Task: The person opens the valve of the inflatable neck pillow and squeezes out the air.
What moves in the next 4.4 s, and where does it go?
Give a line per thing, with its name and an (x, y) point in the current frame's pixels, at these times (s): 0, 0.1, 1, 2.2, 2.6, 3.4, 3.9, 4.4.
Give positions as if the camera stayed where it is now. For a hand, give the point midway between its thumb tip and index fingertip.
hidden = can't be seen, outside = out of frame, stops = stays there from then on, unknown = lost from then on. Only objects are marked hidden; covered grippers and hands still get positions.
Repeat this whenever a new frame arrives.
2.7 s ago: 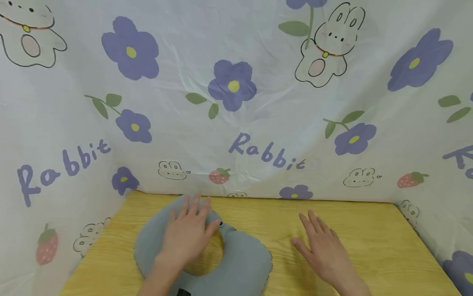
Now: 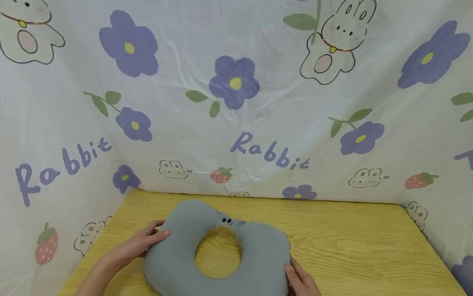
gray inflatable neck pillow: (217, 259) (218, 258) (240, 251) (261, 247) stops
left hand: (163, 223) (164, 224) (181, 224) (200, 222) (198, 221) (223, 230) (224, 233) (224, 235)

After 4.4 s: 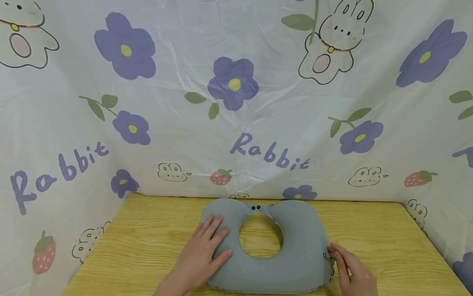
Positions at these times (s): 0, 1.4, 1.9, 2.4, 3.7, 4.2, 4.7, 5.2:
left hand: (226, 237) (226, 203) (230, 206) (230, 209) (228, 222) (228, 225) (226, 222) (226, 226)
right hand: (324, 245) (290, 206) (282, 209) (282, 211) (284, 223) (284, 224) (284, 225) (285, 230)

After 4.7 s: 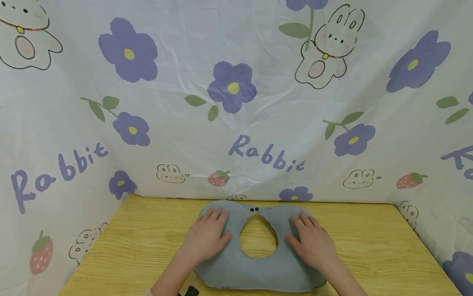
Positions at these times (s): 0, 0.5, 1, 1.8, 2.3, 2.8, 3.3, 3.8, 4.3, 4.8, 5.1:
left hand: (224, 222) (224, 226) (224, 233) (223, 235) (221, 236) (219, 240) (218, 246) (219, 251) (219, 252) (221, 258) (234, 264)
right hand: (281, 226) (282, 230) (281, 235) (281, 235) (282, 237) (285, 242) (285, 248) (285, 251) (285, 252) (282, 254) (272, 260)

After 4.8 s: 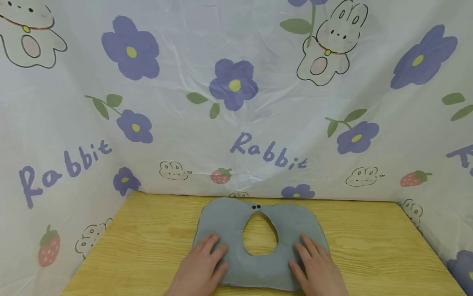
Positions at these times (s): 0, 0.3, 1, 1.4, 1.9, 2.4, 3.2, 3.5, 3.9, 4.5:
left hand: (223, 254) (235, 261) (247, 273) (247, 275) (248, 256) (237, 205) (236, 207) (236, 207) (236, 207) (231, 207)
right hand: (283, 251) (273, 256) (260, 271) (261, 273) (266, 255) (271, 215) (269, 214) (269, 214) (269, 215) (275, 214)

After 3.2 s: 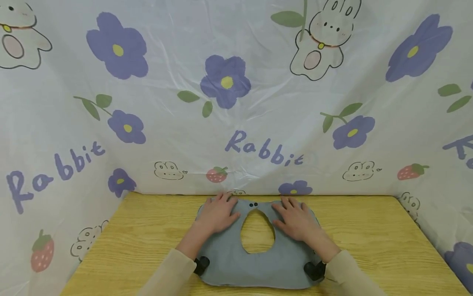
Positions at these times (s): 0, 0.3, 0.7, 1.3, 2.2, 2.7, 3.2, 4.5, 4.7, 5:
left hand: (233, 205) (233, 206) (233, 206) (228, 206) (224, 213) (223, 214) (222, 218) (223, 228) (223, 229) (223, 233)

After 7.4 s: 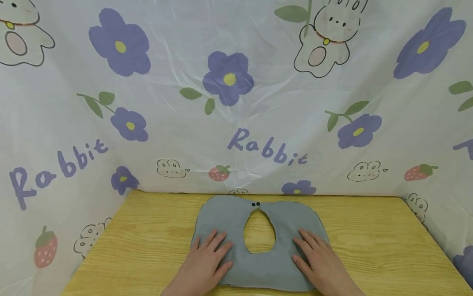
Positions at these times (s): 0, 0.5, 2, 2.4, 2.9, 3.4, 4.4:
left hand: (227, 252) (227, 253) (237, 273) (240, 273) (258, 288) (255, 290) (235, 212)
right hand: (283, 245) (284, 246) (278, 260) (277, 259) (260, 274) (258, 285) (269, 216)

